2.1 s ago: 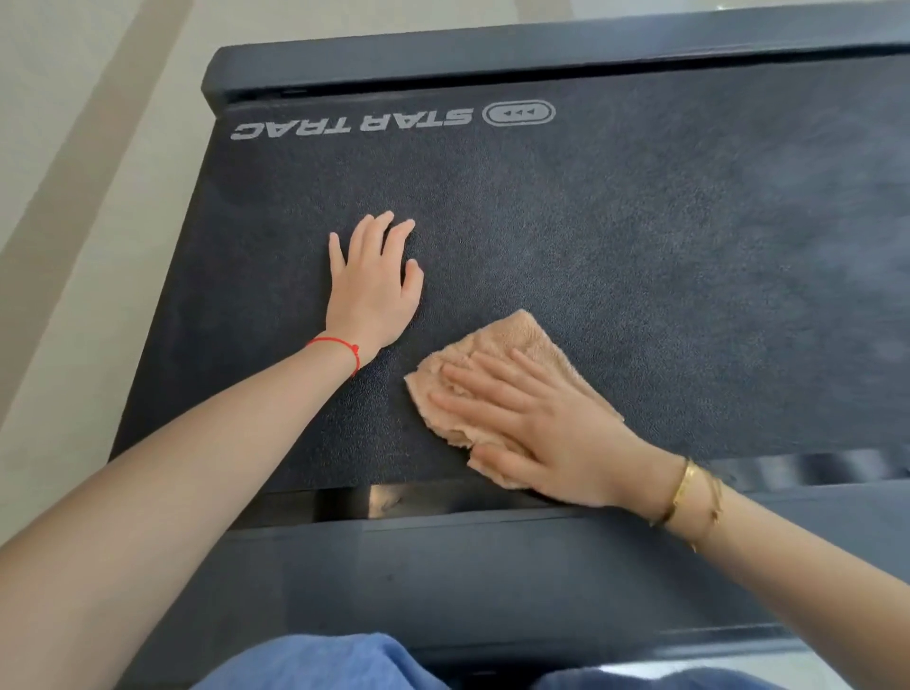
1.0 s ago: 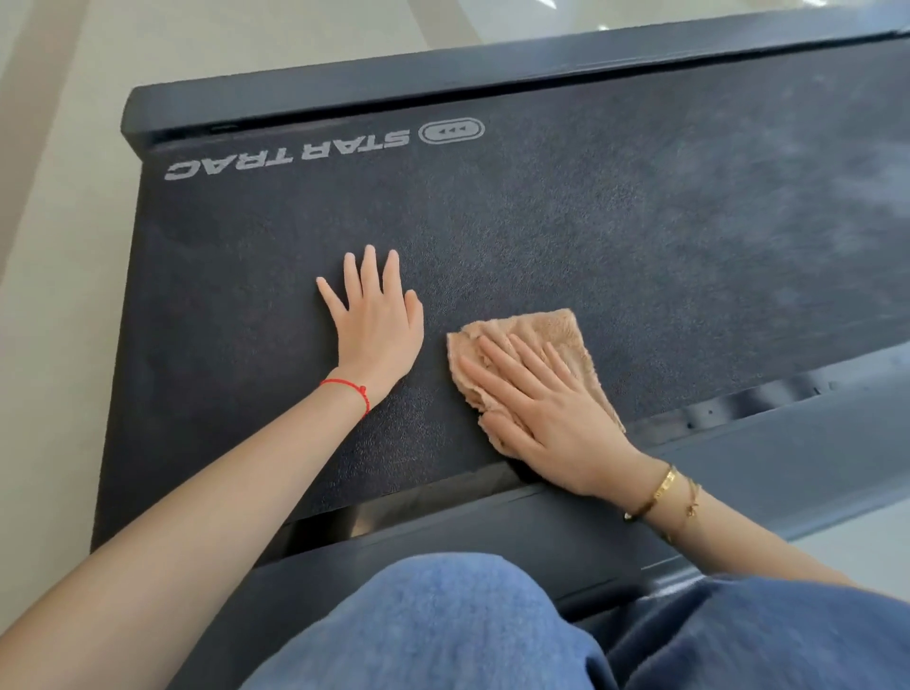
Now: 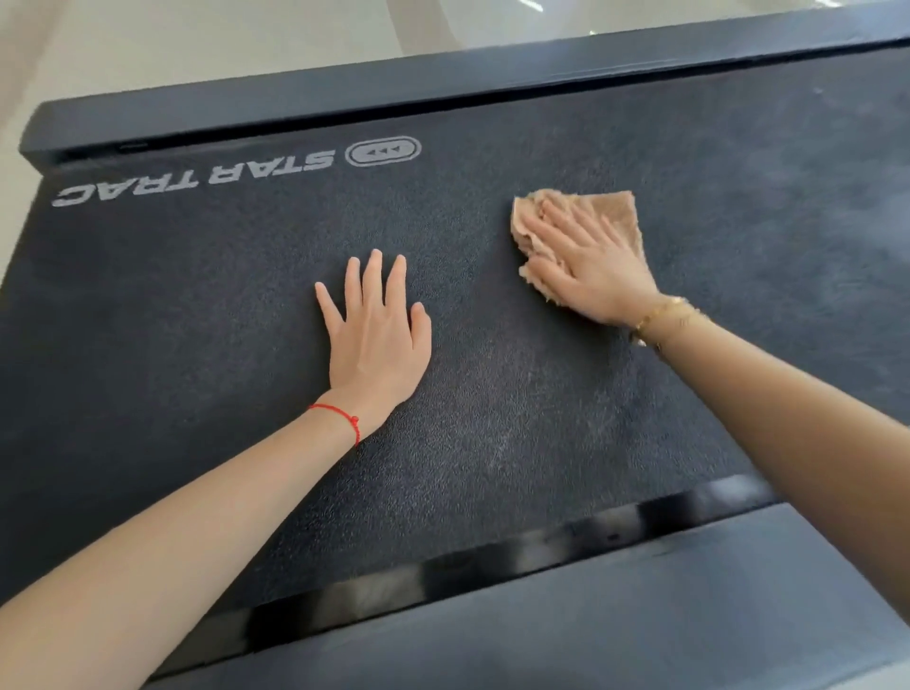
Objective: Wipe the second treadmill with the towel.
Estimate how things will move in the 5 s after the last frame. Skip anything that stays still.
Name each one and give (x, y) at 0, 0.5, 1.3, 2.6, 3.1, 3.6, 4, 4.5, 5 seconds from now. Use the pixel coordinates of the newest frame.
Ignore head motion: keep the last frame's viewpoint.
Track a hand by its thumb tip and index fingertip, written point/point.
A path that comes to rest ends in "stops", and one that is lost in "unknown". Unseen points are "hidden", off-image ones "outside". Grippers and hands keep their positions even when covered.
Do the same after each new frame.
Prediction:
beige towel: (579, 245) (507, 207) (531, 164) (618, 317) (588, 319) (587, 421) (779, 321) (752, 261) (712, 221)
left hand: (415, 303)/(396, 257) (416, 303)/(396, 258) (412, 303)/(397, 259) (414, 303)/(397, 259) (412, 304)/(393, 259) (464, 302)/(447, 247) (581, 288)/(565, 238) (595, 280)/(574, 233) (599, 277)/(577, 232)
right hand: (536, 257)/(529, 214) (483, 219)/(464, 187) (494, 173)/(483, 145) (564, 327)/(552, 277) (545, 343)/(533, 288) (541, 463)/(515, 396) (727, 318)/(726, 271) (717, 267)/(702, 225) (689, 233)/(665, 200)

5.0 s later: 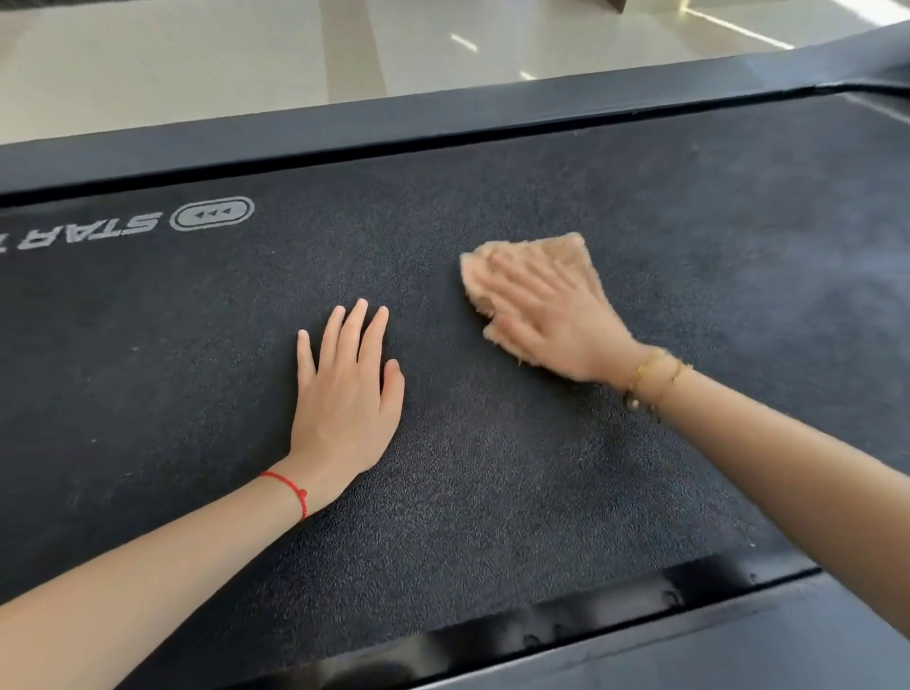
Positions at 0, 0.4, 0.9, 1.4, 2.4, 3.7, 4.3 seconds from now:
beige towel: (532, 294) (473, 286) (421, 185) (532, 210) (507, 481) (470, 230) (462, 187)
right hand: (504, 308)/(486, 269) (436, 308)/(415, 269) (382, 194)/(377, 162) (491, 217)/(484, 184) (467, 533)/(434, 466) (426, 236)/(421, 203) (415, 195)/(417, 166)

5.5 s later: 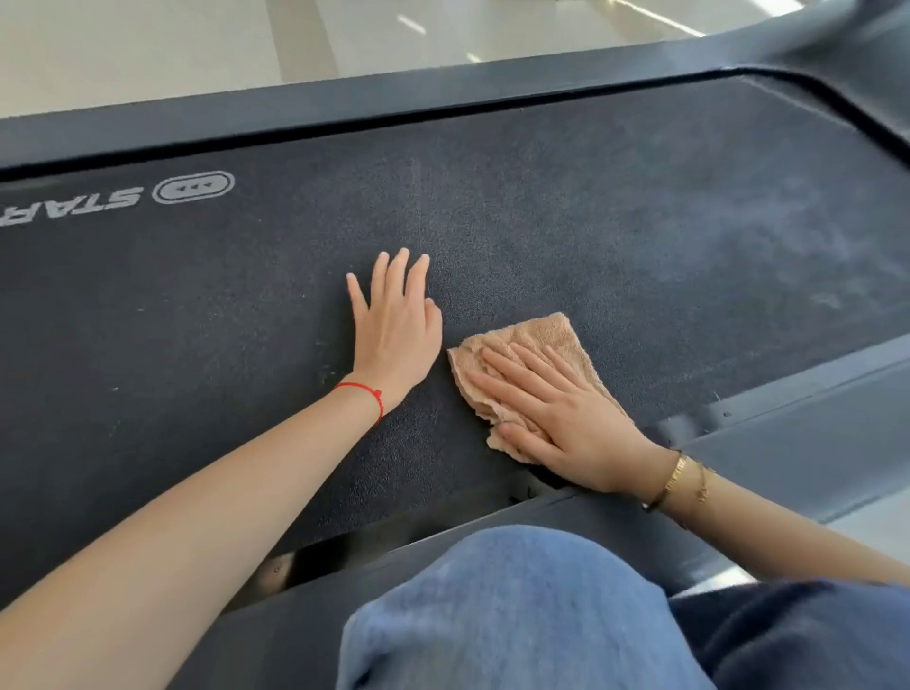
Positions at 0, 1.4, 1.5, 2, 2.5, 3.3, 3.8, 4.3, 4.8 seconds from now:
beige towel: (532, 386) (630, 255) (629, 225) (588, 232) (487, 137) (612, 266) (638, 292) (706, 283) (712, 333)
left hand: (424, 300)/(420, 258) (533, 295)/(518, 253) (531, 294)/(518, 252) (537, 292)/(515, 254) (529, 287)/(506, 249) (528, 287)/(508, 251) (526, 290)/(507, 252) (529, 289)/(508, 251) (583, 265)/(570, 227)
right hand: (503, 422)/(478, 369) (611, 286)/(580, 251) (604, 244)/(581, 210) (567, 256)/(541, 223) (457, 145)/(443, 122) (585, 296)/(558, 258) (607, 320)/(578, 282) (658, 306)/(653, 254) (683, 363)/(663, 309)

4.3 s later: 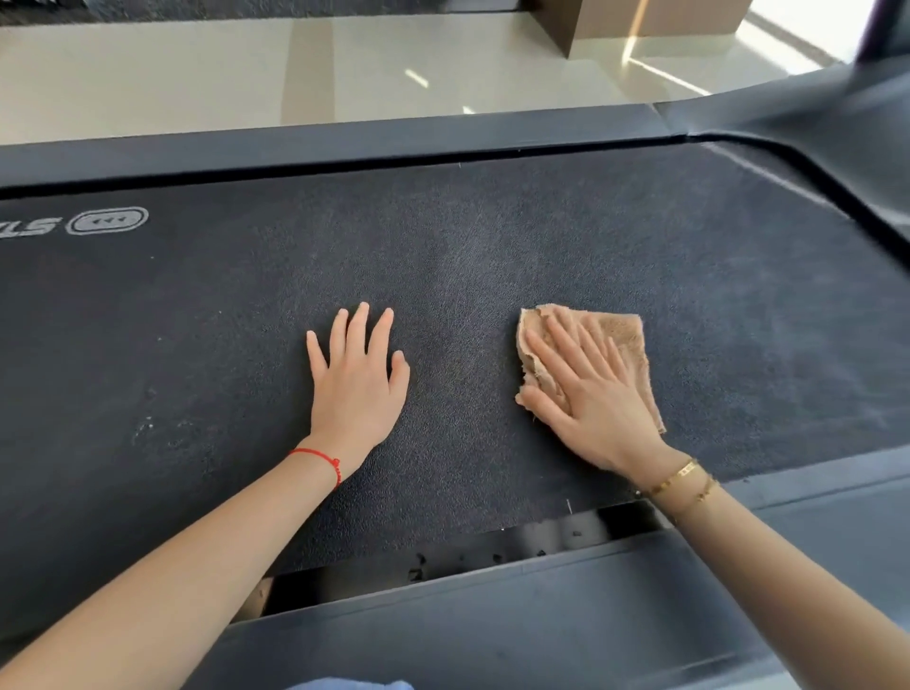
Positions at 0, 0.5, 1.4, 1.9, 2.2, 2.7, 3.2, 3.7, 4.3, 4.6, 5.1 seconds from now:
beige towel: (587, 367) (569, 430) (617, 283) (519, 238) (544, 174) (614, 250) (613, 374) (598, 407) (677, 417) (735, 381) (746, 361)
left hand: (394, 352)/(382, 308) (460, 332)/(456, 289) (488, 310)/(469, 271) (490, 309)/(470, 271) (489, 307)/(470, 269) (488, 310)/(471, 271) (485, 312)/(468, 274) (487, 314)/(470, 276) (559, 301)/(548, 263) (581, 292)/(569, 256) (600, 292)/(577, 259)
right hand: (530, 388)/(535, 327) (528, 462)/(521, 394) (585, 296)/(574, 253) (500, 257)/(482, 227) (508, 175)/(503, 156) (580, 261)/(568, 227) (581, 407)/(557, 356) (560, 443)/(537, 389) (634, 442)/(614, 386) (695, 393)/(687, 342) (717, 384)/(693, 335)

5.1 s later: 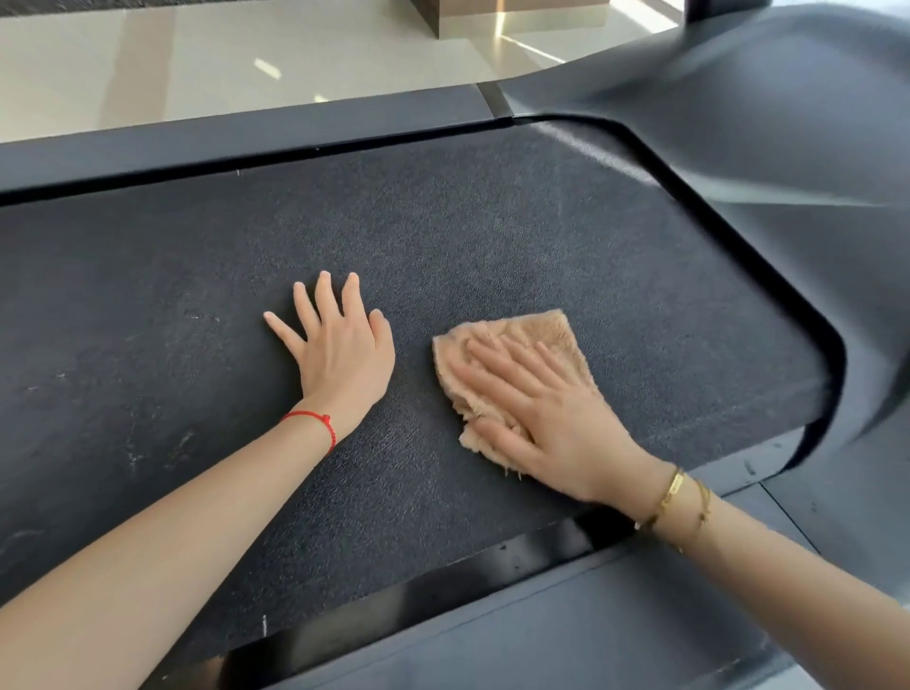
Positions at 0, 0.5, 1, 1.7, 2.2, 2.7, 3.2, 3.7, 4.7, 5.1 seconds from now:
beige towel: (515, 387) (473, 287) (470, 169) (531, 196) (537, 349) (576, 402) (686, 360) (735, 353) (759, 351) (738, 396)
left hand: (372, 313)/(349, 275) (375, 312)/(350, 271) (377, 307)/(351, 269) (379, 308)/(353, 266) (378, 311)/(354, 274) (415, 315)/(399, 276) (498, 332)/(486, 288) (498, 336)/(485, 291) (541, 299)/(524, 261) (540, 300)/(525, 262)
right hand: (481, 419)/(460, 360) (434, 313)/(417, 270) (432, 170)/(431, 147) (489, 200)/(488, 174) (499, 377)/(481, 322) (532, 431)/(510, 370) (625, 368)/(622, 316) (675, 356)/(681, 309) (704, 335)/(722, 293) (685, 381)/(705, 339)

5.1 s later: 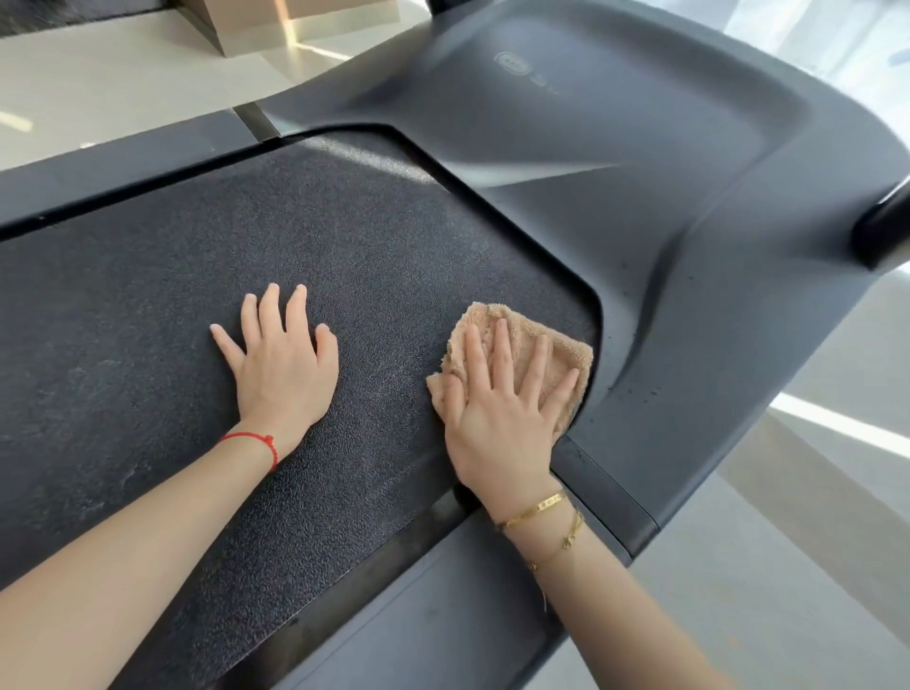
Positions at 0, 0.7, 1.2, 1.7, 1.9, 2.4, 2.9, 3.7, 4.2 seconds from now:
beige towel: (510, 373) (501, 341) (470, 239) (358, 158) (314, 151) (368, 169) (418, 229) (373, 345) (321, 304)
left hand: (319, 327)/(298, 289) (320, 329)/(296, 294) (296, 281)/(268, 247) (294, 280)/(267, 241) (295, 279)/(267, 241) (297, 278)/(271, 242) (296, 280)/(270, 244) (224, 347)/(218, 299) (145, 410)/(131, 357)
right hand: (455, 375)/(477, 324) (440, 355)/(450, 301) (432, 249)/(431, 211) (321, 163)/(323, 139) (273, 159)/(278, 137) (335, 182)/(331, 153) (391, 247)/(374, 213) (327, 377)/(300, 331) (277, 323)/(260, 279)

